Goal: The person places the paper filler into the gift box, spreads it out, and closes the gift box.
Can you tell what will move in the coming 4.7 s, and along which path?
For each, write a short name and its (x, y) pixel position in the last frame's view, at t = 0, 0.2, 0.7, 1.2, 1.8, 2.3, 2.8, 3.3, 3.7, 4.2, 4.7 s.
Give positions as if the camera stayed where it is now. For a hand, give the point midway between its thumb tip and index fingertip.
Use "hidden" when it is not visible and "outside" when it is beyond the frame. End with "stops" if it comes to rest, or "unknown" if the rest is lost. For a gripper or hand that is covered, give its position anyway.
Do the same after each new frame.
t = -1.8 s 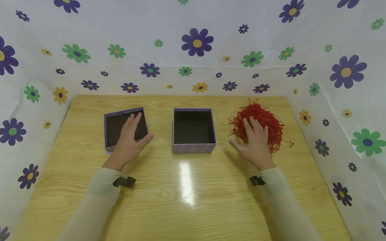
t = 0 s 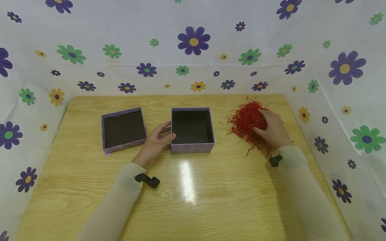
bunch of red shredded paper: (256, 120) (256, 120) (256, 122) (260, 120) (261, 116) (265, 109) (268, 104) (271, 98) (274, 93) (280, 86) (274, 90)
right hand: (255, 119) (258, 116) (261, 119) (265, 114) (263, 111) (267, 104) (271, 99) (274, 92) (278, 85) (286, 79) (279, 83)

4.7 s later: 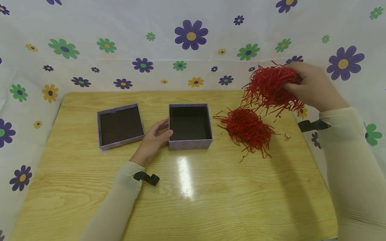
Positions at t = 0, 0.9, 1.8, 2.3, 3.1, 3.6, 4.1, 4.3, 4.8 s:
bunch of red shredded paper: (273, 86) (245, 92) (213, 101) (196, 110) (188, 102) (184, 102) (186, 114) (184, 117) (179, 125)
right hand: (278, 79) (251, 87) (219, 96) (202, 104) (191, 95) (189, 95) (189, 107) (186, 113) (182, 130)

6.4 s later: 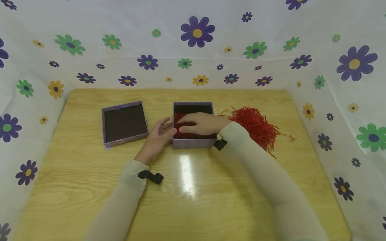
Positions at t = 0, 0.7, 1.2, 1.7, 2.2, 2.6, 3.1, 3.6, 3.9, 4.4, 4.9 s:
bunch of red shredded paper: (180, 125) (193, 128) stops
right hand: (180, 127) (234, 109) (260, 117) (258, 125) (254, 126) unknown

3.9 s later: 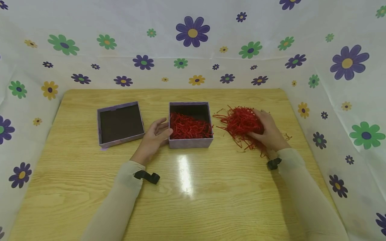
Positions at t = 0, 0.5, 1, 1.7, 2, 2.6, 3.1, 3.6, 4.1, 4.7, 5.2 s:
bunch of red shredded paper: (244, 124) (241, 125) (245, 126) (255, 116) (257, 112) (257, 107) (252, 106) (240, 105) (225, 103) (203, 106) (189, 110)
right hand: (249, 122) (245, 128) (252, 125) (262, 111) (265, 106) (265, 100) (259, 100) (249, 99) (234, 97) (212, 99) (196, 104)

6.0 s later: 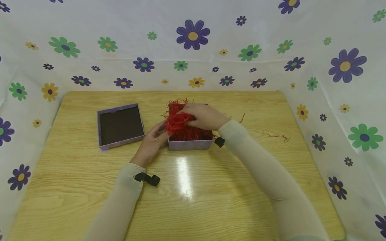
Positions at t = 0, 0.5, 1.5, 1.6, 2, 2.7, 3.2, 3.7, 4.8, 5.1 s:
bunch of red shredded paper: (179, 120) (178, 125) (187, 125) (188, 125) (188, 125) (179, 125) (180, 125) (178, 122) (185, 124) (185, 123)
right hand: (182, 121) (181, 130) (193, 123) (197, 123) (198, 128) (178, 130) (182, 127) (175, 131) (193, 124) (194, 135)

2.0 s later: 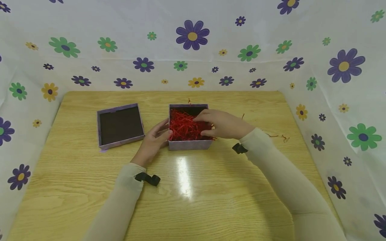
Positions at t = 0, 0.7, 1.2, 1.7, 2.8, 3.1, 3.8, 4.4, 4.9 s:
bunch of red shredded paper: (188, 125) (179, 125) (180, 125) (178, 122) (185, 124) (184, 123) (182, 121) (189, 124) (189, 124)
right hand: (198, 128) (178, 130) (182, 127) (174, 130) (192, 123) (193, 135) (187, 133) (229, 119) (266, 124)

